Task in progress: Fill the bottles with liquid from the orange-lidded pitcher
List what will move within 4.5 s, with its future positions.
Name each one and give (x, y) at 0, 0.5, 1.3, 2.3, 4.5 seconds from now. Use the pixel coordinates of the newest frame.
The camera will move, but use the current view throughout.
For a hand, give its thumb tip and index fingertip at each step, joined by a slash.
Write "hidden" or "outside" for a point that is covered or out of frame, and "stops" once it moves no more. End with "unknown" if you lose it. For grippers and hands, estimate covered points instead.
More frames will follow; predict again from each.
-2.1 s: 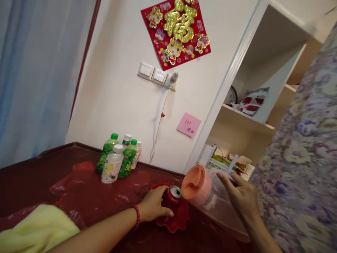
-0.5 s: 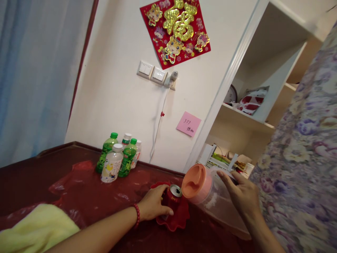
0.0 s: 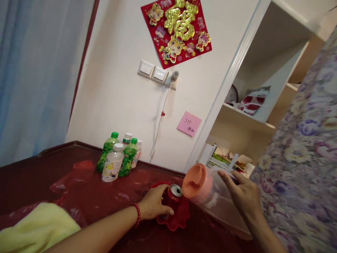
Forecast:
left hand: (172, 215)/(173, 190) (172, 215)/(173, 190) (172, 216)/(173, 190) (172, 216)/(174, 191) (174, 208)/(175, 187)

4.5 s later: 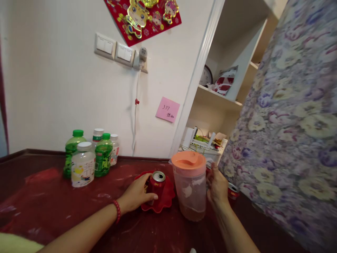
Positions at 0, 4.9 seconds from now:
red drink can: (156, 187) (208, 174)
clear bottle with white and yellow label: (83, 166) (89, 162)
left hand: (157, 195)/(157, 175) (100, 160)/(89, 159)

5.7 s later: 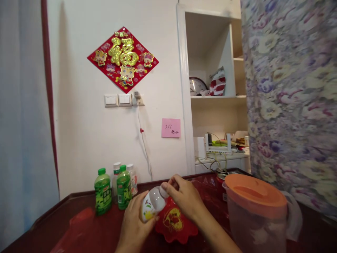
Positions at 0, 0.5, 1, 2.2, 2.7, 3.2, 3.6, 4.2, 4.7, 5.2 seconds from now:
clear pitcher with orange lid: (256, 216) (256, 216) (256, 216) (256, 216) (256, 216) (256, 216) (256, 216) (256, 216) (258, 218) (256, 224)
clear bottle with white and yellow label: (152, 202) (154, 204) (154, 203) (132, 194) (161, 192) (175, 203) (174, 201) stops
white bottle cap: (164, 191) (168, 193) (167, 193) outside outside stops
left hand: (155, 212)/(149, 193) (156, 214)/(150, 193) (155, 213)/(149, 193) (137, 190)/(131, 184) (166, 192)/(158, 181) (180, 203)/(173, 190) (179, 204)/(171, 193) stops
right hand: (165, 184)/(171, 188) (165, 192)/(172, 197) (163, 198)/(166, 186) outside (185, 175)/(185, 177) (182, 175)/(185, 179) (223, 141)/(213, 155) (328, 170)/(314, 175) (287, 201)/(278, 202) (282, 195)/(284, 207)

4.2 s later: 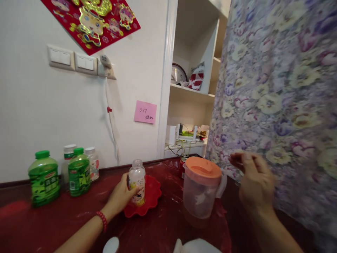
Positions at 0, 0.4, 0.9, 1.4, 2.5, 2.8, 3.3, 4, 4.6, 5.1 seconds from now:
clear pitcher with orange lid: (201, 188) (202, 189) (199, 193) (181, 172) (157, 164) (156, 162) (152, 162) (152, 160) stops
left hand: (141, 185)/(134, 176) (141, 184)/(134, 176) (140, 185)/(134, 176) (139, 188)/(135, 178) (139, 193)/(134, 181) stops
right hand: (246, 153)/(238, 157) (220, 175)/(215, 177) (218, 172)/(217, 180) (201, 146)/(202, 155) (171, 136)/(176, 143) (167, 135)/(173, 141) (163, 135)/(170, 140) (160, 134)/(169, 139) stops

